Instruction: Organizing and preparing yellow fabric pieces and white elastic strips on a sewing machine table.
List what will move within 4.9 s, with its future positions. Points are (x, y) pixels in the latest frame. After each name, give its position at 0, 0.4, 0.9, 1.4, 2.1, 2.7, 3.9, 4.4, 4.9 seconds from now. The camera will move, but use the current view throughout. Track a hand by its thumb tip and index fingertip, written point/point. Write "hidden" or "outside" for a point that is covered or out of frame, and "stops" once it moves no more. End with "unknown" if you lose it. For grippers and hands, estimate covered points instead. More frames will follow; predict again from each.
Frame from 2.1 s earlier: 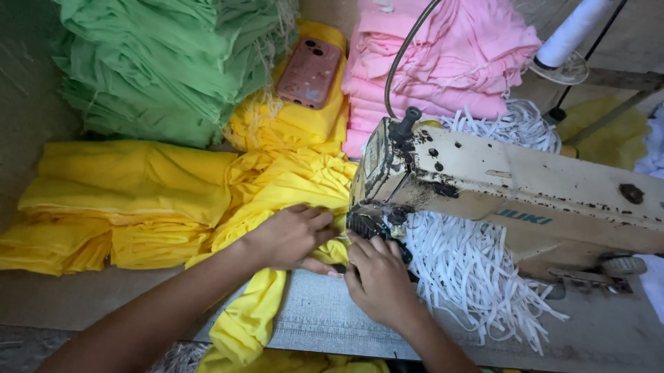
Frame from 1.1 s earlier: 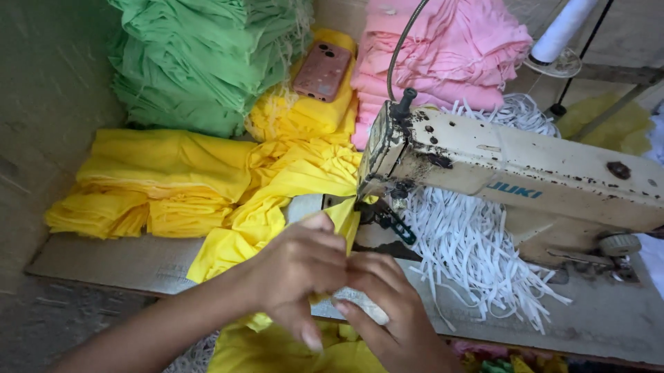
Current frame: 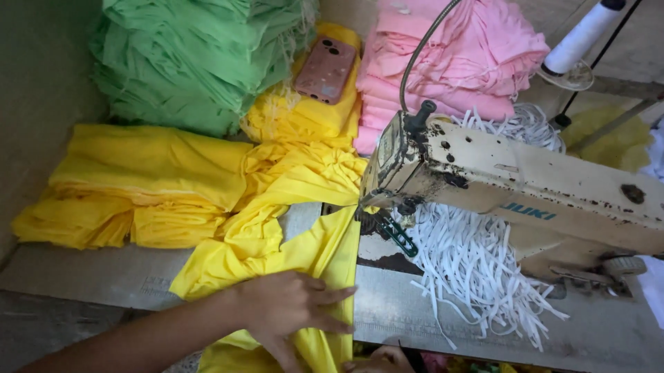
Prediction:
yellow fabric garment: (285, 264) (287, 240) (291, 220) (295, 208) (293, 200) stops
yellow fabric garment: hidden hidden hidden hidden (269, 350) outside outside outside (342, 300)
left hand: outside/(352, 332) (310, 332)/(353, 281) (333, 298)/(352, 243) (343, 271)/(352, 222) (212, 309)/(199, 302) (225, 354)/(237, 333) outside/(274, 369) outside (348, 231)/(338, 225)
right hand: (351, 370)/(351, 364) (343, 339)/(339, 331) (347, 301)/(342, 291) (357, 261)/(350, 247) (307, 309)/(303, 312) outside (345, 372)/outside outside (382, 240)/(373, 234)

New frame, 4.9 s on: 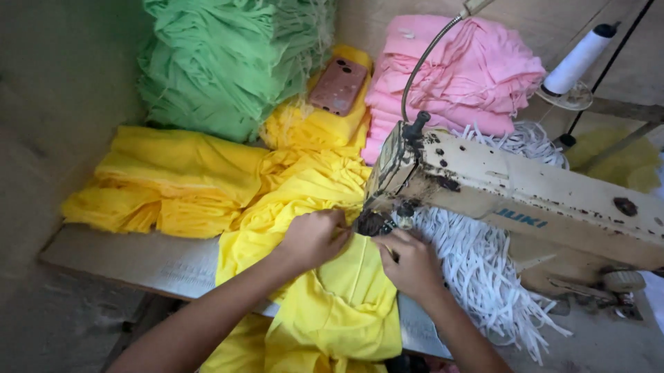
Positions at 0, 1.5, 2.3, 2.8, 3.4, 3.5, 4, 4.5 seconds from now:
white elastic strip: hidden (404, 321) (236, 347) (274, 346) (362, 333) (367, 318) (350, 283) (356, 285)
left hand: (348, 237)/(339, 231) (364, 324)/(357, 338) (225, 336)/(235, 353) (279, 335)/(271, 354) (338, 331)/(335, 338) (308, 304)/(311, 317) (236, 248)/(243, 256) (244, 242)/(249, 239)
right hand: (379, 248)/(372, 242) (455, 321)/(446, 316) (373, 370)/(388, 350) (485, 322)/(478, 333) (416, 337)/(399, 344) (434, 332)/(425, 350) (457, 317)/(456, 317) (469, 313)/(466, 313)

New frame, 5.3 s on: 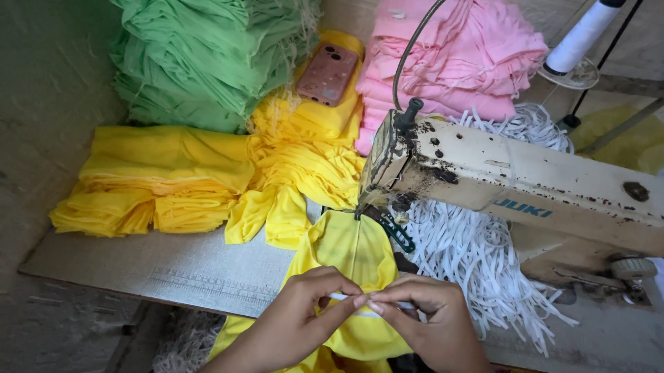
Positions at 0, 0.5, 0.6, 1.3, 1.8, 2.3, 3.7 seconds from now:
white elastic strip: (365, 307) (362, 286) (364, 286) (354, 283) (355, 289) (353, 285) (356, 243)
left hand: (363, 298)/(369, 304) (363, 278)/(361, 276) (365, 276)/(366, 271) (351, 232)/(342, 244) (345, 240)/(342, 242) (350, 236)/(354, 234) (353, 217)/(353, 215)
right hand: (369, 305)/(365, 295) (375, 284)/(369, 279) (373, 278)/(369, 273) (362, 233)/(362, 237) (358, 243)/(359, 244) (361, 241)/(360, 238) (378, 245)/(364, 216)

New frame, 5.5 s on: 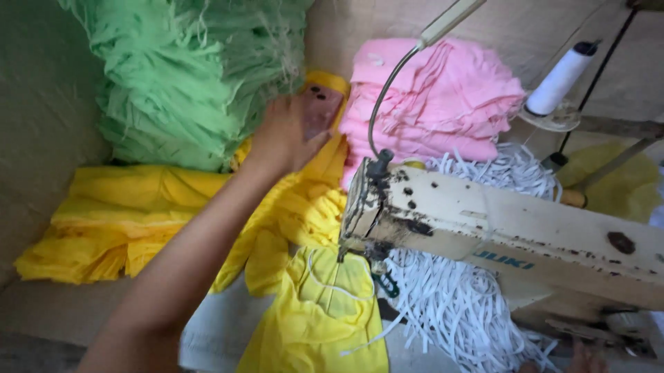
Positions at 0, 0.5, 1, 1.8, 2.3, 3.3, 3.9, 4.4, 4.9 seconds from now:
yellow fabric garment: (322, 321) (322, 321) (322, 321) (322, 321) (327, 337) (321, 336) stops
smartphone in pink case: (316, 111) (318, 122) (350, 349) (447, 302) (460, 297) (454, 299) stops
left hand: (333, 134)/(305, 98) (309, 140)/(319, 133) unknown

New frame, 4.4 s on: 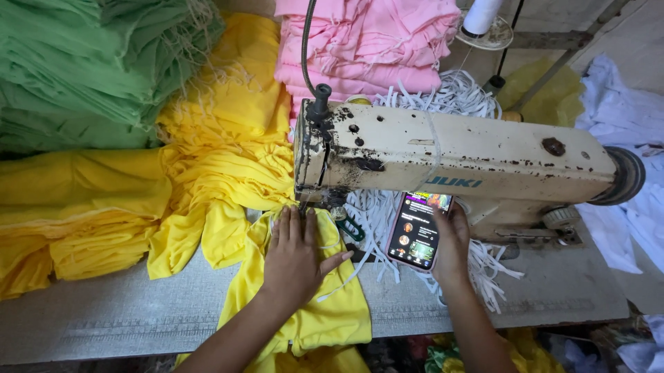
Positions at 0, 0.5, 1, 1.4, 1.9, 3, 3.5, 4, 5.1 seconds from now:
yellow fabric garment: (298, 290) (291, 292) (280, 281) (243, 245) (235, 262) (249, 270) (252, 267) stops
white elastic strip: (330, 247) (330, 247) (310, 250) (281, 239) (284, 242) stops
left hand: (350, 256)/(310, 209) (350, 258)/(308, 212) (324, 280)/(317, 211) (256, 243)/(302, 220) (287, 188)/(283, 180) (287, 171)/(291, 167) (286, 173)/(291, 169) (283, 175)/(288, 170) (292, 169)/(293, 165)
right hand: (433, 210)/(441, 197) (430, 231)/(448, 206) (454, 263)/(454, 252) (343, 237)/(338, 224) (334, 255)/(332, 211) (382, 258)/(388, 232) (427, 254)/(425, 230) (439, 270)/(440, 245) (421, 238)/(424, 204)

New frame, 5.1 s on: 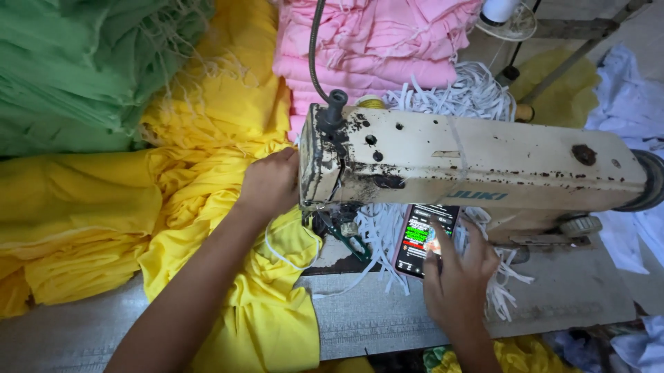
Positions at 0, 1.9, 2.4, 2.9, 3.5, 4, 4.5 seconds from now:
yellow fabric garment: (252, 298) (183, 325) (213, 315) (213, 342) (230, 320) (223, 330) (217, 333)
white elastic strip: (285, 260) hidden hidden (304, 280) (307, 273) (304, 283) hidden
left hand: (290, 177)/(292, 173) (293, 298)/(281, 277) (279, 273)/(272, 276) outside/(290, 370) outside/(290, 370) outside outside

